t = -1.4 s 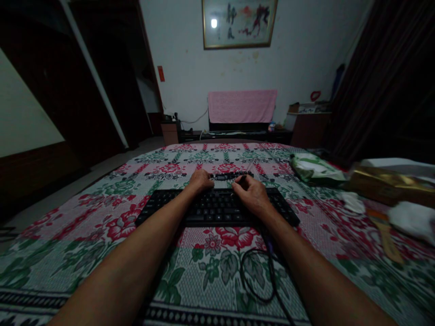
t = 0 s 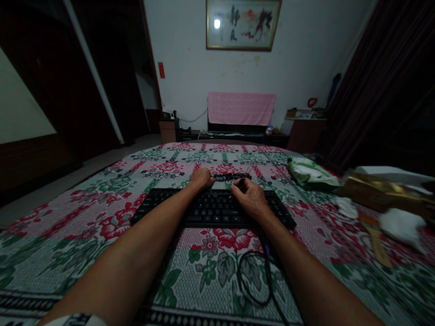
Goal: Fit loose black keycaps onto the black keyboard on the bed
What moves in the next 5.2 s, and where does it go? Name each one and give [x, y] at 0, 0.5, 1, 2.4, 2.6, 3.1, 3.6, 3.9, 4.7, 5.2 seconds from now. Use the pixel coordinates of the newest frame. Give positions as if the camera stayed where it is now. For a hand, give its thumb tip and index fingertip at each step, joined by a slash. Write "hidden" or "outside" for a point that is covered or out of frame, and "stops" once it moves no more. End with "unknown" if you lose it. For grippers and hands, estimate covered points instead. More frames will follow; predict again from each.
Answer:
left hand: [214, 180]/[209, 179] [210, 182]/[209, 180] [203, 189]/[204, 190] [213, 190]/[213, 192] [213, 190]/[213, 192] [214, 191]/[213, 192] [214, 191]/[213, 193] [213, 190]/[214, 192] [213, 198]/[229, 200] [214, 197]/[223, 199]
right hand: [233, 187]/[234, 186] [233, 186]/[234, 185] [234, 185]/[235, 184] [230, 191]/[233, 184] [229, 193]/[230, 187] [230, 196]/[228, 194] [231, 195]/[229, 193] [231, 196]/[230, 192] [232, 192]/[231, 191] [229, 192]/[228, 192]

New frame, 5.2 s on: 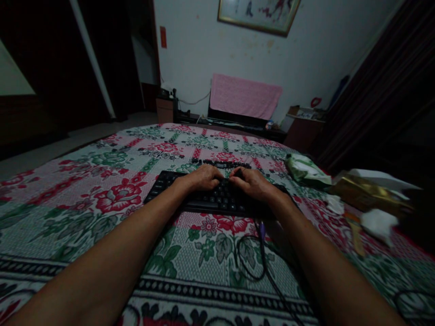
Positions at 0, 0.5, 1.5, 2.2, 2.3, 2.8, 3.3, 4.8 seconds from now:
left hand: [216, 182]/[223, 185] [219, 184]/[221, 187] [224, 197]/[225, 187] stops

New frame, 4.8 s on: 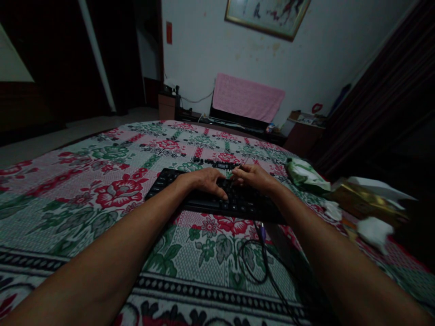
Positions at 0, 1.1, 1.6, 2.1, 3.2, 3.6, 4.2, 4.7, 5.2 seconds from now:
black keyboard: [222, 196] [222, 196] [222, 196] [222, 196] [226, 196] [231, 197] stops
thin metal prying tool: [237, 170] [240, 172] [243, 175] [242, 174] [256, 171] [258, 171] [257, 171] stops
black keycap: hidden hidden [230, 184] [229, 182] [218, 171] [211, 166] stops
left hand: [226, 199]/[225, 190] [227, 192]/[231, 178] [229, 187]/[229, 183] [225, 185]/[229, 186] [219, 172]/[220, 172] [210, 169]/[210, 169] [205, 166]/[205, 167] stops
right hand: [232, 171]/[232, 177] [238, 170]/[237, 174] [239, 170]/[238, 174] [238, 170]/[237, 174] [250, 165]/[246, 171] [249, 168]/[245, 173] stops

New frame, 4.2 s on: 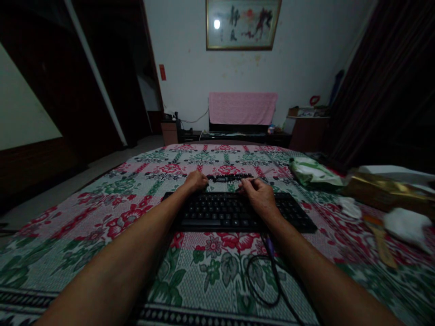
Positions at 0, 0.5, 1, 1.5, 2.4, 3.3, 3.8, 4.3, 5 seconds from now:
thin metal prying tool: [253, 180] [252, 181] [250, 182] [248, 183] [245, 184] [240, 184] [243, 181] [254, 181] [241, 185]
left hand: [206, 183]/[207, 183] [206, 186]/[205, 184] [208, 184]/[205, 183] [207, 183]/[203, 180] [211, 182]/[206, 181] [204, 193]/[205, 194] [208, 196]/[210, 199] [218, 203]/[230, 205] [217, 205]/[224, 206]
right hand: [243, 179]/[241, 184] [243, 179]/[241, 184] [242, 180]/[240, 184] [240, 180]/[239, 185] [238, 182]/[236, 186] [234, 183]/[235, 183] [236, 181]/[238, 183] [247, 177]/[248, 181] [232, 181]/[235, 186]

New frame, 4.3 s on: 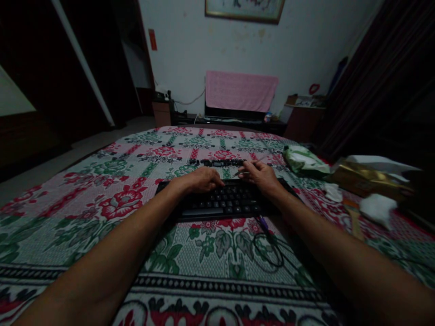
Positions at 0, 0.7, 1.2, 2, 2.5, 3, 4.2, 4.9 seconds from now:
thin metal prying tool: [250, 166] [238, 168] [231, 173] [227, 173] [231, 176] [232, 174] [235, 161] [235, 170]
black keycap: hidden hidden hidden hidden hidden [222, 186] [218, 174] [213, 178]
left hand: [214, 185]/[226, 188] [213, 188]/[219, 188] [216, 186]/[221, 186] [223, 209]/[222, 188] [222, 218]/[222, 188] [224, 201]/[223, 188] [218, 178]/[221, 174] [207, 184]/[215, 178]
right hand: [244, 161]/[245, 166] [230, 164]/[232, 169] [225, 172]/[227, 175] [222, 172]/[226, 172] [229, 169]/[229, 177] [230, 169]/[229, 172] [232, 158]/[234, 161] [230, 167]/[229, 170]

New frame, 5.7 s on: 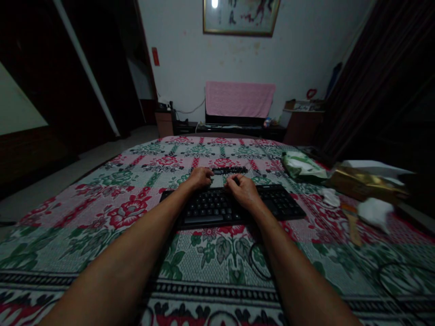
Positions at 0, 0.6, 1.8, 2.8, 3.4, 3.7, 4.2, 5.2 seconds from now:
black keycap: [211, 178] [207, 181] [208, 179] [209, 180] [210, 181] [210, 181] [210, 181] [202, 174]
left hand: [210, 183]/[214, 176] [203, 185]/[208, 180] [207, 182]/[207, 181] [210, 185]/[208, 183] [209, 185]/[209, 184] [208, 184]/[208, 184] [208, 184]/[207, 184] [201, 176]/[200, 174]

